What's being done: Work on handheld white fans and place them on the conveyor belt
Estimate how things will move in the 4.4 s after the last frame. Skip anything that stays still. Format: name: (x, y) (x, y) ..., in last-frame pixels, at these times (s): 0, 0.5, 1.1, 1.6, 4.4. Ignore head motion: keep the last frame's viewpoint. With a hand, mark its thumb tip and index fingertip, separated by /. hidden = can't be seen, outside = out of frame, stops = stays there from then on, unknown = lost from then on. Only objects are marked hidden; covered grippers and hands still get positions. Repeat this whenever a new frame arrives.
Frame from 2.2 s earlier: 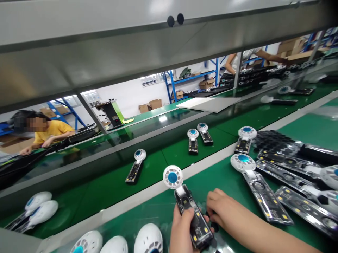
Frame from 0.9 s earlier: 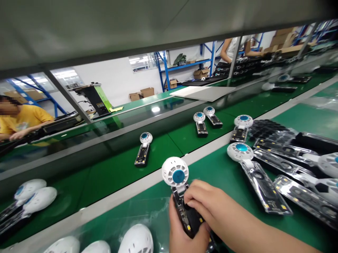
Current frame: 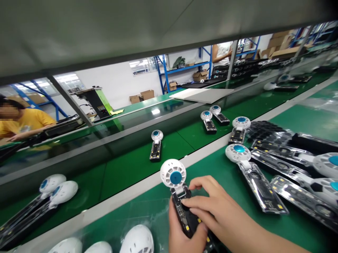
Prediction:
white handheld fan with black handle: (182, 200) (204, 193) (210, 172) (187, 132) (210, 119)
white handheld fan with black handle: (156, 145) (156, 145) (172, 137) (158, 145) (190, 187)
left hand: (199, 218)/(175, 196) (195, 195)/(187, 182) (176, 139)/(174, 141) (160, 142)/(161, 144) (156, 186)/(157, 180)
right hand: (195, 205)/(182, 209) (202, 184)/(194, 169) (209, 171)/(203, 154) (183, 134)/(183, 128) (188, 181)/(183, 169)

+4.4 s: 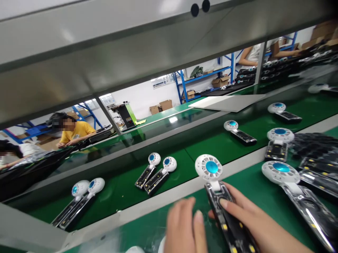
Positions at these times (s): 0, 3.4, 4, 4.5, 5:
white handheld fan with black handle: (222, 204) (267, 122) stops
white handheld fan with black handle: (161, 176) (253, 197) (261, 191) (271, 204) (245, 214)
white handheld fan with black handle: (149, 170) (149, 170) (200, 147) (190, 173) hidden
left hand: (185, 197)/(184, 191) (201, 181)/(192, 167) (207, 152)/(205, 154) (198, 176)/(198, 177) unknown
right hand: (218, 197)/(210, 184) (242, 184)/(236, 175) (253, 190)/(245, 177) (256, 212)/(239, 185) (240, 214)/(228, 190)

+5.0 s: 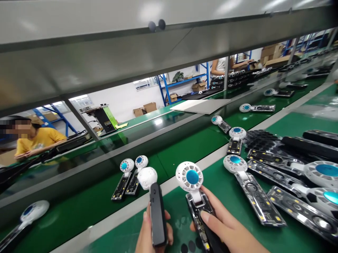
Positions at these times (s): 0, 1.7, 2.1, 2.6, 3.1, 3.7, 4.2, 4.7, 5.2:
white handheld fan with black handle: (199, 205) (183, 139) (183, 139) (183, 139) (183, 139) (183, 139) (183, 139) hidden hidden
white handheld fan with black handle: hidden (173, 199) (175, 197) (175, 197) (175, 195) (171, 194) (160, 192) (175, 141) (175, 141)
white handheld fan with black handle: (137, 173) (137, 173) (137, 173) (137, 173) (137, 173) (137, 173) (137, 173) (178, 144) (152, 209)
right hand: (201, 206)/(197, 186) (208, 229)/(210, 237) (183, 193)/(179, 200) (182, 191)/(179, 198) (183, 195)/(179, 203) (184, 212)/(174, 211) (192, 153)/(195, 144) (189, 154)/(194, 140) (190, 223)/(180, 222)

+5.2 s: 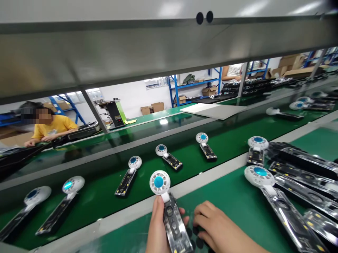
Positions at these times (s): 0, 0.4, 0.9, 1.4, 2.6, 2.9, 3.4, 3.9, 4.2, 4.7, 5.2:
white handheld fan with black handle: (170, 211) (175, 212) (174, 210) (174, 210) (145, 166) (206, 144) stops
white handheld fan with black handle: (206, 146) (206, 146) (206, 146) (206, 146) (230, 136) (218, 134) (154, 209) (162, 216) (168, 220) stops
left hand: (164, 196)/(166, 197) (168, 201)/(168, 198) (167, 203)/(166, 197) (167, 203)/(167, 197) (146, 161)/(141, 155) (173, 167)/(175, 167) (156, 198)/(160, 197) unknown
right hand: (205, 232)/(194, 229) (198, 223)/(196, 227) (181, 214)/(178, 225) (182, 216)/(179, 225) (232, 129)/(232, 131) (223, 145)/(225, 136) (201, 232)/(190, 222) (191, 234)/(188, 235) (176, 222)/(171, 229) (177, 222)/(173, 229) (176, 222)/(174, 229)

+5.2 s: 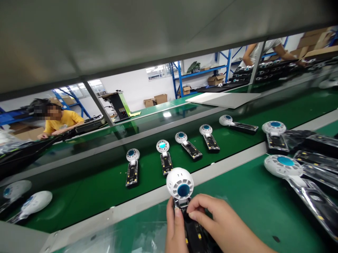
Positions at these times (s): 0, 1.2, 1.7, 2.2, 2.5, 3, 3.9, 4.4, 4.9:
white handheld fan with black handle: (186, 209) (171, 173) (180, 143) stops
white handheld fan with black handle: (209, 138) (225, 130) (228, 136) (190, 196) (193, 202) (196, 203) (198, 202) (181, 181) (169, 166)
left hand: (175, 206)/(173, 198) (171, 163)/(164, 162) (192, 149)/(188, 145) (193, 196)/(180, 188) (191, 194)/(183, 191) (188, 198)/(184, 193) (191, 203)/(187, 194) unknown
right hand: (192, 212)/(189, 219) (223, 139)/(222, 135) (228, 152)/(222, 149) (241, 240)/(227, 229) (247, 240)/(230, 234) (238, 238)/(234, 240) (207, 210)/(204, 219) (217, 180)/(210, 177) (241, 129)/(242, 125)

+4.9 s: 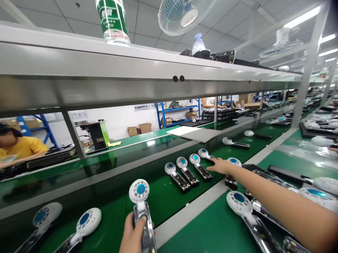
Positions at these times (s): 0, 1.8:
white handheld fan with black handle: (143, 214) (167, 182)
white handheld fan with black handle: (200, 167) outside
left hand: (144, 204)/(140, 204) outside

